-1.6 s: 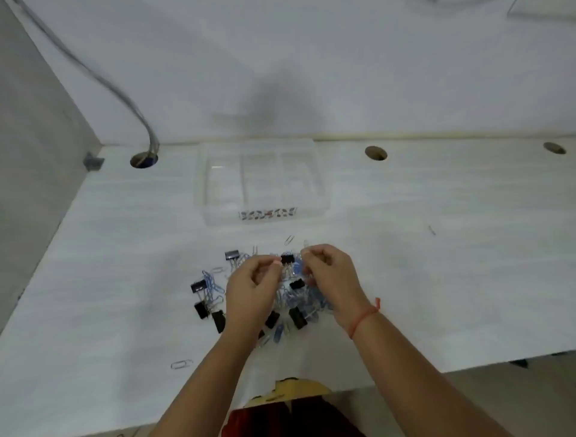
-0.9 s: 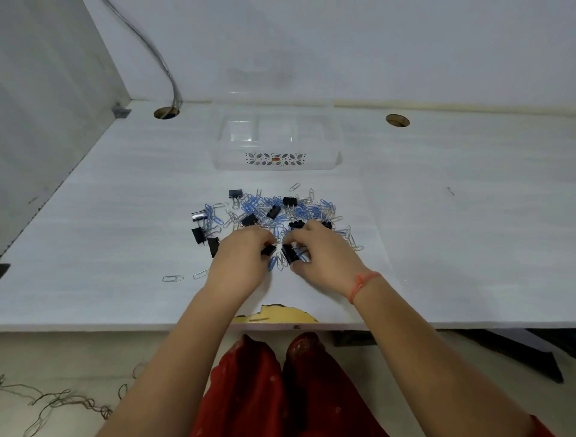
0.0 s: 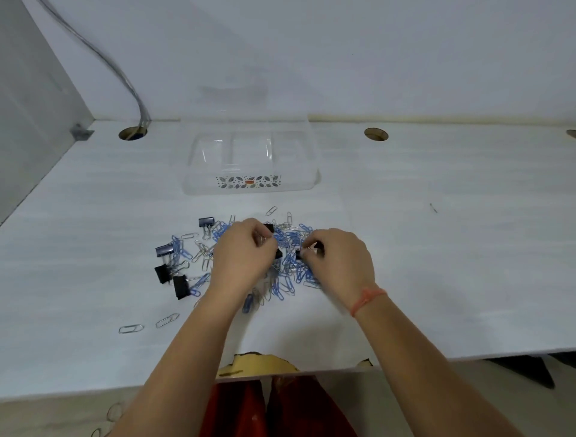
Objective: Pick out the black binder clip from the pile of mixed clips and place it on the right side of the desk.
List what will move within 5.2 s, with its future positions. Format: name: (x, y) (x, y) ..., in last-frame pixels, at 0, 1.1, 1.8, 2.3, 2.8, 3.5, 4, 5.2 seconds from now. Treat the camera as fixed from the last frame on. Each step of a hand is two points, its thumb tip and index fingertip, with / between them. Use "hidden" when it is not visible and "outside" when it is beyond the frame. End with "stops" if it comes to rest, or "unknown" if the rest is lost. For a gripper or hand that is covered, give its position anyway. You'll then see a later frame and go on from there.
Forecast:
black binder clip: (278, 254) (205, 235) (230, 220) hidden hidden (344, 340) stops
black binder clip: (247, 242) (247, 242) (243, 217) (312, 283) (345, 304) (346, 313) stops
black binder clip: (268, 228) (268, 228) (279, 213) (355, 279) (357, 298) (338, 295) stops
black binder clip: (300, 255) (296, 223) (338, 250) (372, 273) (368, 282) (363, 294) (356, 298) (356, 298)
black binder clip: (320, 247) hidden hidden hidden hidden hidden hidden (374, 301)
left hand: (268, 237)/(272, 239) (214, 217)/(219, 219) (250, 219)/(242, 212) (317, 269)/(325, 273) (341, 312)/(350, 292) (324, 291)/(342, 275) (276, 280)/(287, 268) (162, 287)/(166, 249)
right hand: (305, 247)/(302, 244) (282, 199)/(286, 212) (264, 217)/(274, 216) (356, 293)/(353, 292) (362, 287)/(368, 296) (386, 277)/(370, 271) (330, 280)/(315, 274) (221, 235)/(209, 236)

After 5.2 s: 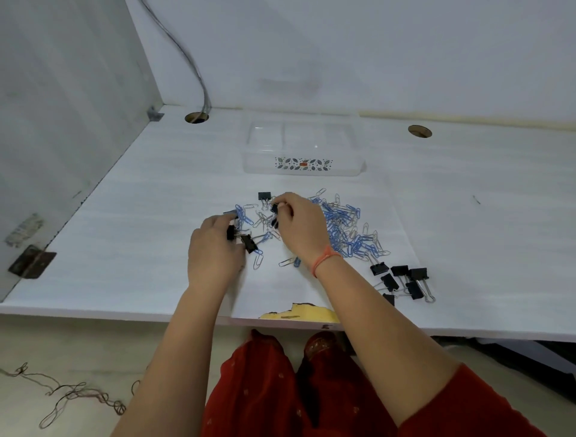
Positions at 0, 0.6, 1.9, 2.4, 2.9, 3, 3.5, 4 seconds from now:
black binder clip: (231, 232) (213, 222) (253, 236) (248, 240) (242, 243) (241, 243) hidden hidden
black binder clip: (249, 243) (248, 241) (280, 221) (287, 207) (301, 208) (302, 207) (289, 200) hidden
left hand: (232, 243)/(235, 213) (210, 230)/(215, 215) (261, 238)/(258, 234) (252, 231)/(249, 225) (240, 244)/(252, 236) (240, 244)/(248, 239) (245, 205)/(235, 203) (238, 204)/(230, 203)
right hand: (286, 202)/(273, 204) (242, 243)/(252, 231) (278, 225)/(280, 214) (283, 208)/(280, 202) (286, 207)/(279, 204) (286, 206)/(279, 204) (272, 180)/(278, 190) (259, 197)/(264, 191)

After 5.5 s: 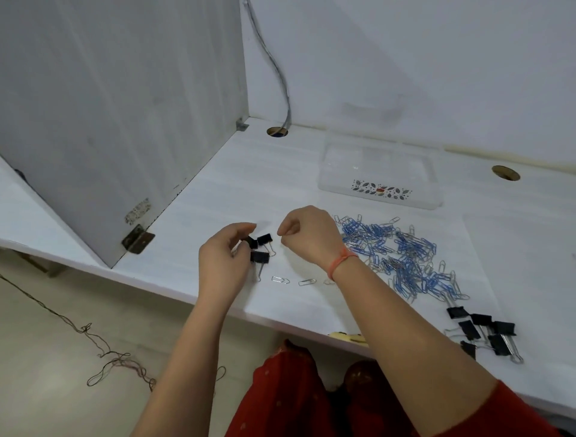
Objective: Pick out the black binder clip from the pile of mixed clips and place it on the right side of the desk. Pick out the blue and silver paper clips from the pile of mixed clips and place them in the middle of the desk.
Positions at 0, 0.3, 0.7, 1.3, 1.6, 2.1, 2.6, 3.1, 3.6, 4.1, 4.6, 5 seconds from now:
large bunch of blue and silver paper clips: (396, 254) (396, 254) (396, 254) (396, 254) (404, 249) (393, 247) (392, 247) (388, 249) (384, 245) (382, 248) (379, 247) (380, 252)
left hand: (239, 245)/(254, 225) (267, 254)/(282, 239) (318, 282)/(326, 275) (380, 294)/(388, 275) (399, 293)/(411, 279) (368, 284)/(374, 268) (385, 281)/(389, 271) (342, 254)/(324, 231) (362, 240)/(342, 220) (359, 222)/(358, 214) (357, 219)/(371, 217) (357, 237)/(359, 220)
right hand: (290, 237)/(278, 236) (288, 275)/(283, 276) (383, 288)/(365, 291) (467, 295)/(461, 281) (428, 278)/(422, 271) (407, 282)/(403, 265) (412, 284)/(421, 276) (427, 261)/(419, 254) (415, 251)/(403, 240) (402, 232)/(386, 229) (392, 228)/(374, 223) (409, 241)/(398, 230)

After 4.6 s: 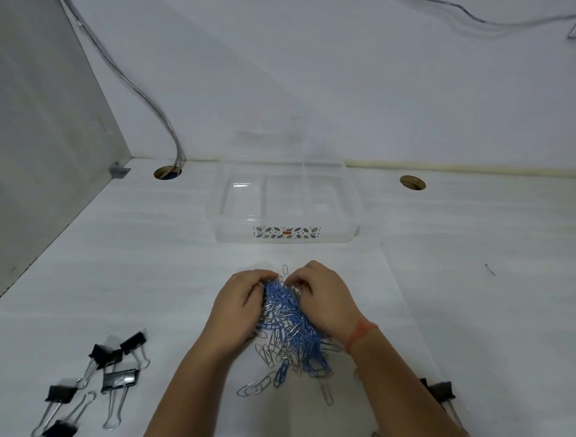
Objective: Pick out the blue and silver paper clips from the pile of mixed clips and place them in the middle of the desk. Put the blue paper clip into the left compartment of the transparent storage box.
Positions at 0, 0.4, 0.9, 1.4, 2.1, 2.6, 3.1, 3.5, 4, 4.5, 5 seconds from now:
transparent storage box: (286, 204) (286, 204) (286, 204) (286, 204) (288, 210) (286, 232) stops
large bunch of blue and silver paper clips: (288, 317) (289, 324) (278, 330) (271, 332) (282, 329) (282, 329) (277, 327) (280, 316) (281, 309) (291, 277) (284, 194)
left hand: (259, 282)/(278, 273) (258, 312)/(261, 284) (240, 292)/(252, 277) (222, 289)/(232, 270) (230, 243)/(208, 226) (231, 298)/(210, 260) (267, 364)/(258, 288) (275, 352)/(273, 296) (269, 333)/(278, 307) (280, 305)/(285, 274) (276, 216)/(278, 197)
right hand: (304, 282)/(285, 277) (324, 296)/(313, 281) (284, 286)/(270, 275) (287, 284)/(266, 278) (328, 246)/(345, 220) (334, 287)/(342, 260) (291, 359)/(296, 301) (286, 363)/(279, 296) (289, 324)/(276, 310) (303, 294)/(292, 275) (292, 204)/(284, 194)

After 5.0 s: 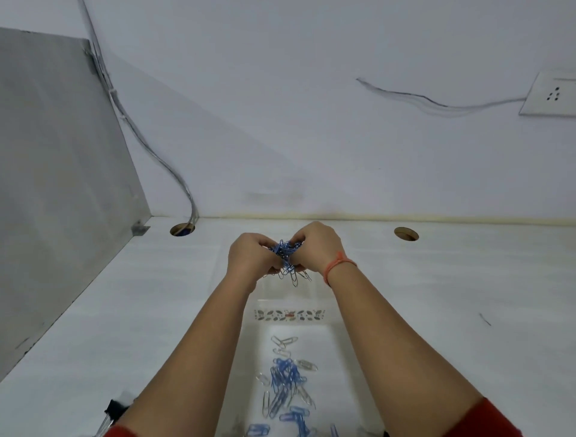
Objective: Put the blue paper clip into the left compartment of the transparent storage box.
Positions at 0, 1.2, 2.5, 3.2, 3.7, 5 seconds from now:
large bunch of blue and silver paper clips: (285, 250) (285, 281) stops
small bunch of blue and silver paper clips: (284, 380) (284, 380) (285, 382) (287, 401) (290, 394) (315, 385)
left hand: (279, 272)/(280, 254) (277, 293)/(290, 283) (262, 361)/(278, 346) (248, 410)/(260, 366) (276, 408)/(283, 386) (318, 424)/(310, 366)
right hand: (293, 260)/(285, 251) (306, 299)/(298, 294) (307, 358)/(287, 350) outside/(313, 366) outside/(287, 374) (325, 398)/(316, 380)

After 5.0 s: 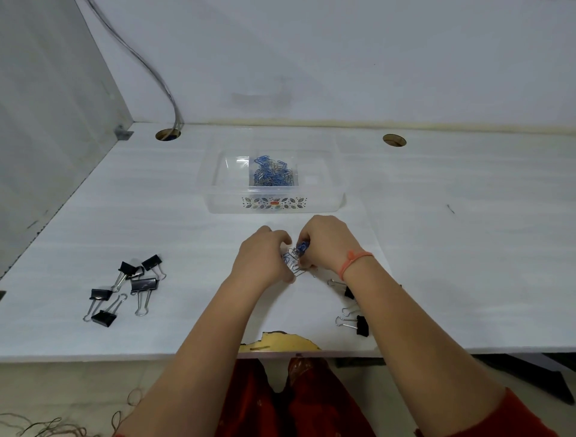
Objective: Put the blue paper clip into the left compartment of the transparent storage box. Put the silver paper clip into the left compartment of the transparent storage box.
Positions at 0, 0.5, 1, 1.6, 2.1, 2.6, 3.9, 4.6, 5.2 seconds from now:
small bunch of blue and silver paper clips: (295, 254) (299, 253) (293, 246) (280, 166) (267, 159) hidden hidden hidden hidden
few blue and silver paper clips: hidden hidden (290, 272) (290, 272) (290, 272) (290, 272) (275, 275) (271, 270) (264, 273)
left hand: (296, 279)/(292, 242) (285, 266)/(291, 260) (277, 257)/(284, 257) (262, 182)/(263, 179) (253, 155)/(261, 147) (261, 163)/(267, 153) (258, 274)/(267, 269) (231, 274)/(246, 265) (234, 272)/(248, 265)
right hand: (303, 261)/(297, 251) (304, 260)/(298, 252) (295, 262)/(293, 255) (276, 183)/(276, 171) (277, 153)/(282, 149) (284, 163)/(280, 160) (271, 284)/(272, 264) (269, 275)/(272, 267) (272, 275)/(273, 273)

